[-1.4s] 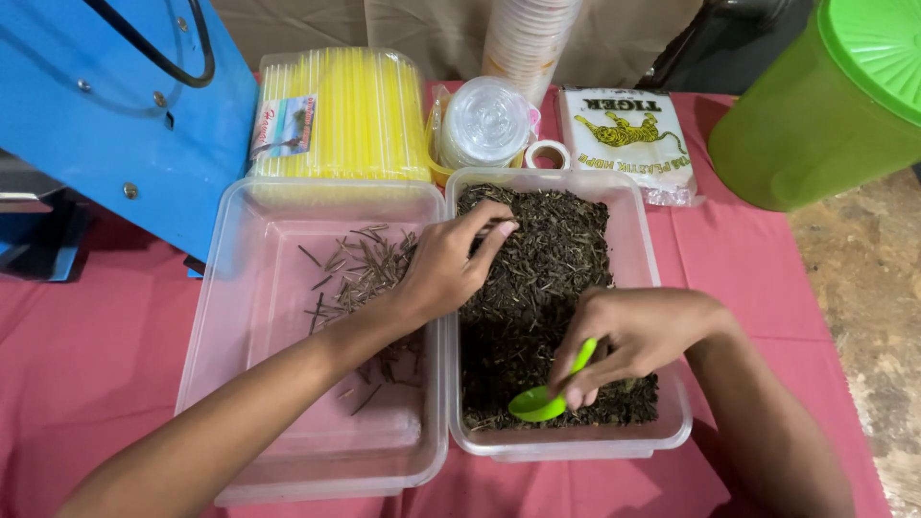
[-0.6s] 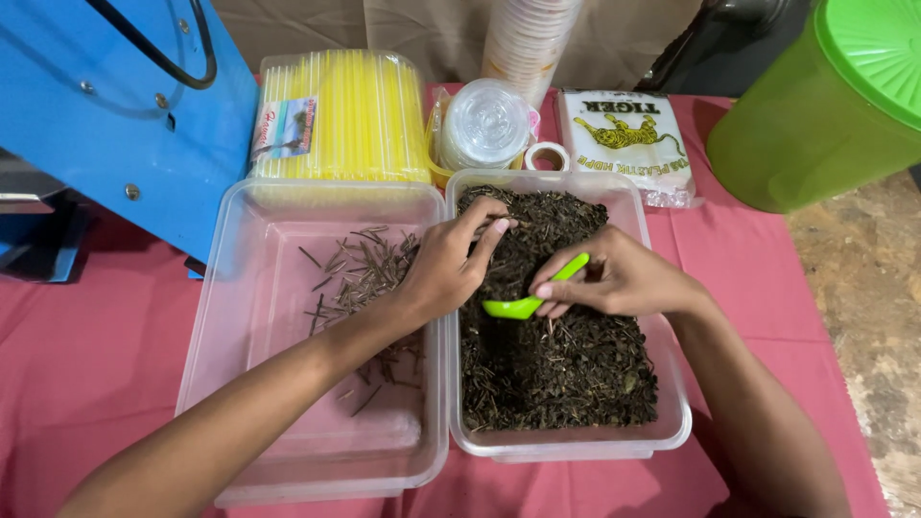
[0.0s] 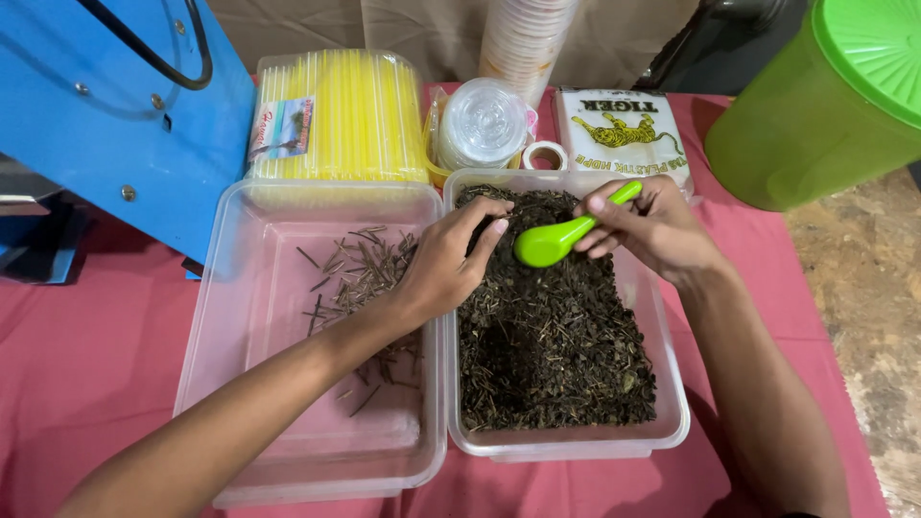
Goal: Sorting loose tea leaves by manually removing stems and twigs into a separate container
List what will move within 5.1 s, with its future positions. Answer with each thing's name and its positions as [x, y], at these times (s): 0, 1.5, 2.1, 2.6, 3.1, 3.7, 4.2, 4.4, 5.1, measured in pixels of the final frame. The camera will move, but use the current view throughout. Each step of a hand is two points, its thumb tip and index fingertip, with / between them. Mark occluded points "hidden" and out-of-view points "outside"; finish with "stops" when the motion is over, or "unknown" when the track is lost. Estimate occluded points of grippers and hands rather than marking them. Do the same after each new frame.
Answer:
green plastic spoon: [570, 232] [597, 251] [626, 204] [603, 203] [610, 183] stops
left hand: [503, 215]/[513, 208] [507, 226]/[508, 225] [512, 233]/[508, 227] stops
right hand: [591, 209]/[575, 214] [615, 231]/[592, 214] [633, 193]/[626, 167] [606, 194]/[600, 149] [570, 229]/[548, 217] [568, 216]/[553, 205] [559, 227]/[552, 209] [557, 234]/[555, 228] [560, 213]/[556, 203]

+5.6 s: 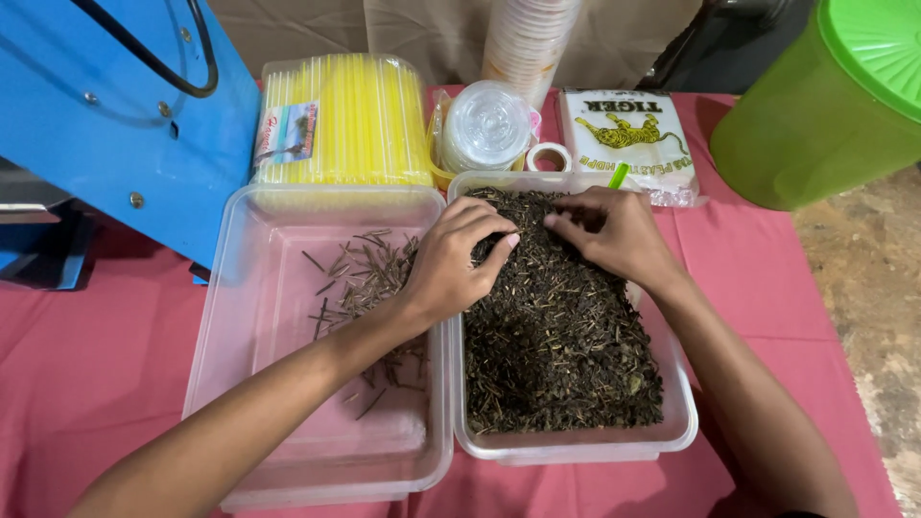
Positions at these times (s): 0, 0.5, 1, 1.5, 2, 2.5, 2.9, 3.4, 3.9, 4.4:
thin brown tea stem: [518, 232] [519, 232] [520, 232] [529, 237] [526, 249] [527, 246] [528, 238] [528, 239] [528, 238] [526, 246]
right hand: [552, 227]/[549, 212] [556, 220]/[550, 206] [553, 228]/[543, 220] [546, 242]/[546, 234] [532, 258]/[526, 249] [535, 251]/[528, 243] [540, 241]/[535, 233] [544, 243]/[536, 235] [536, 244]/[532, 237] [533, 252]/[529, 242]

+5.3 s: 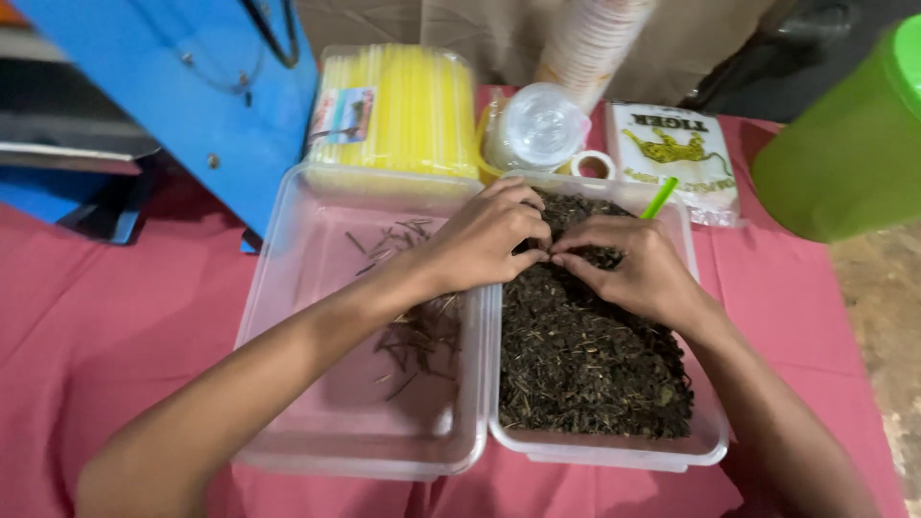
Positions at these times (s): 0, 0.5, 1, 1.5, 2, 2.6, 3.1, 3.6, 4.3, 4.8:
green plastic spoon: [658, 201] [658, 201] [658, 201] [658, 201] [658, 201] [658, 201] [658, 201] [624, 199] [630, 191] [605, 191]
thin brown tea stem: [550, 255] [500, 246] hidden hidden hidden hidden hidden hidden hidden hidden
left hand: [543, 252]/[544, 252] [490, 244]/[507, 234] [528, 271]/[526, 250] [501, 268]/[505, 254] [513, 258]/[499, 274] [476, 287]/[479, 260] [476, 267]/[473, 275] [548, 265]/[558, 227] [546, 265]/[556, 238] [543, 269]/[556, 240]
right hand: [556, 258]/[549, 249] [515, 268]/[505, 262] [552, 284]/[549, 221] [590, 250]/[574, 235] [583, 245]/[556, 236] [574, 279]/[586, 232] [561, 263]/[550, 258] [621, 210]/[615, 182] [617, 210]/[613, 200] [602, 218]/[593, 211]

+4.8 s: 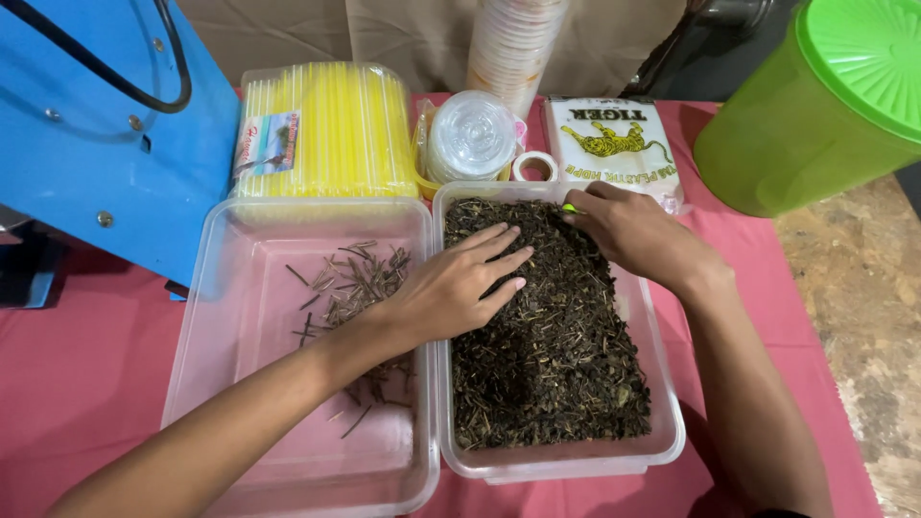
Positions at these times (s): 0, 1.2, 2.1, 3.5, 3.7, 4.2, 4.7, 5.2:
green plastic spoon: [571, 210] [601, 203] [586, 197] [584, 296] [580, 351] [551, 302] [583, 237] [611, 213]
left hand: [520, 282]/[532, 250] [525, 284]/[534, 234] [527, 291]/[552, 253] [500, 274]/[525, 236] [499, 273]/[524, 236] [491, 267]/[525, 237] [502, 273]/[520, 226] [490, 273]/[508, 231]
right hand: [578, 224]/[570, 217] [597, 199]/[611, 188] [583, 191]/[580, 184] [631, 275]/[616, 266] [595, 324]/[569, 323] [588, 278]/[570, 270] [611, 207]/[603, 196] [607, 206]/[591, 196]

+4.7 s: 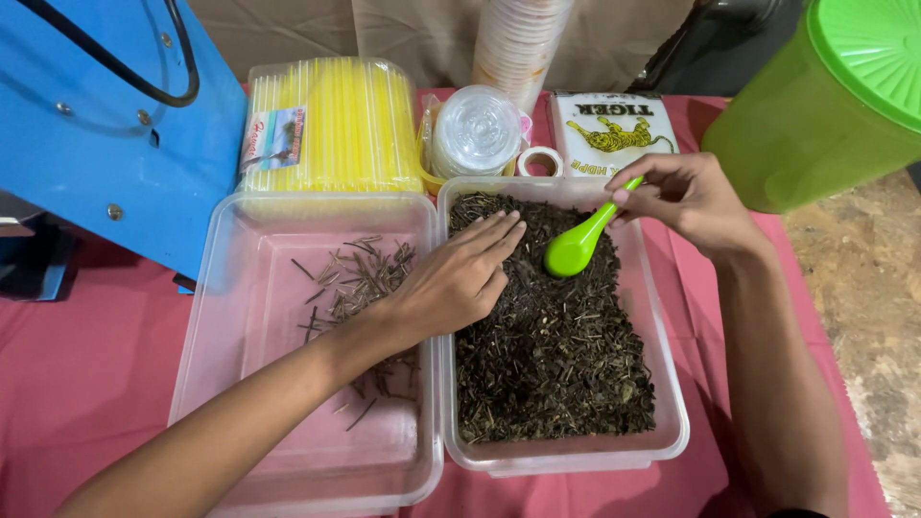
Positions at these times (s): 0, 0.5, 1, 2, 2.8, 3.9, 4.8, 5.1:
green plastic spoon: [589, 233] [618, 208] [593, 243] [643, 258] [605, 264] [650, 211] [636, 226] [619, 208]
left hand: [507, 269]/[525, 222] [494, 269]/[513, 228] [498, 266]/[517, 229] [492, 256]/[492, 265] [495, 288]/[524, 283] [507, 264]/[508, 213] [499, 257]/[500, 219] [497, 276]/[534, 250]
right hand: [616, 203]/[609, 192] [613, 202]/[597, 192] [595, 221]/[568, 222] [653, 233]/[644, 246] [596, 227]/[584, 251] [639, 190]/[647, 194] [640, 200]/[647, 197] [620, 179]/[616, 169]

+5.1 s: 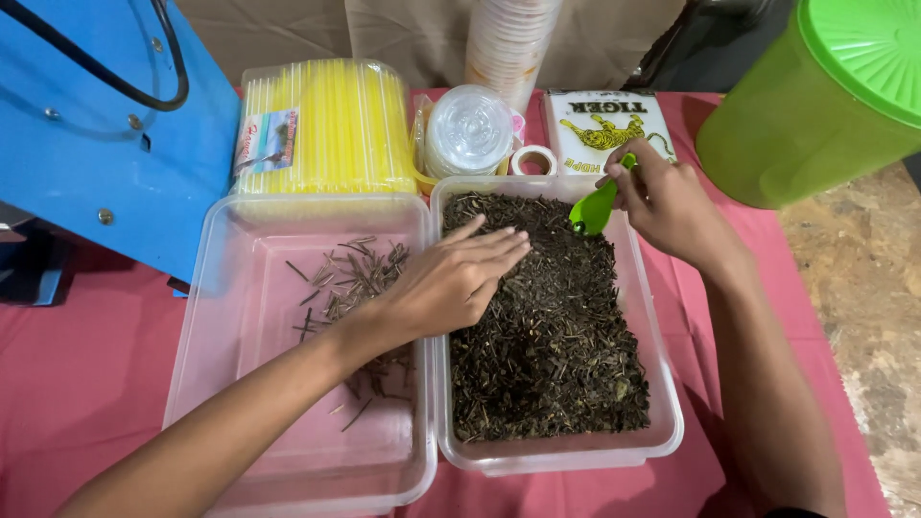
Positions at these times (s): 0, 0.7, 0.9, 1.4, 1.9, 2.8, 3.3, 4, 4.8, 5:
green plastic spoon: [600, 201] [605, 209] [595, 181] stops
left hand: [491, 273]/[528, 247] [456, 236]/[465, 184] [457, 236]/[468, 185] [458, 238]/[471, 185] [458, 241]/[474, 187] [469, 247]/[487, 199] [494, 254]/[496, 244] [498, 263]/[508, 253] [484, 241]/[503, 221] [460, 219]/[483, 200]
right hand: [613, 175]/[609, 165] [614, 190]/[625, 164] [609, 175]/[632, 121] [502, 218]/[504, 216] [479, 251]/[471, 223] [514, 270]/[520, 223] [528, 227]/[518, 228] [543, 276]/[532, 257] [536, 246]/[535, 232] [524, 259]/[515, 244]

